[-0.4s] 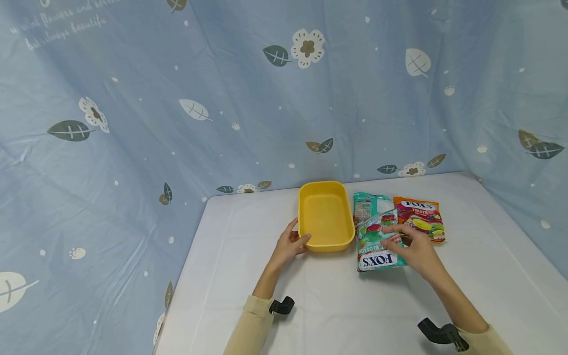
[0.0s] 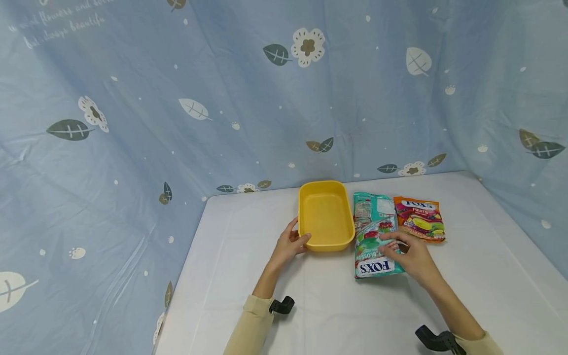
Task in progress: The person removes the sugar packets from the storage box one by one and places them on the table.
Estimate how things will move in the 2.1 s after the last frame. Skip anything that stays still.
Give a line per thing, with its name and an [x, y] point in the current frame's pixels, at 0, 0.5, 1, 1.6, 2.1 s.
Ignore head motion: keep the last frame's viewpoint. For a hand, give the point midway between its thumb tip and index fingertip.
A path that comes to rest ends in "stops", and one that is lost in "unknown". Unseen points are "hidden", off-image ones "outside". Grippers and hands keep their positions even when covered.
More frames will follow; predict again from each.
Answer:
teal Fox's candy bag: [377, 249] [375, 256] [377, 260] stops
right hand: [380, 245] [380, 251] [382, 255] [382, 260] [386, 259]

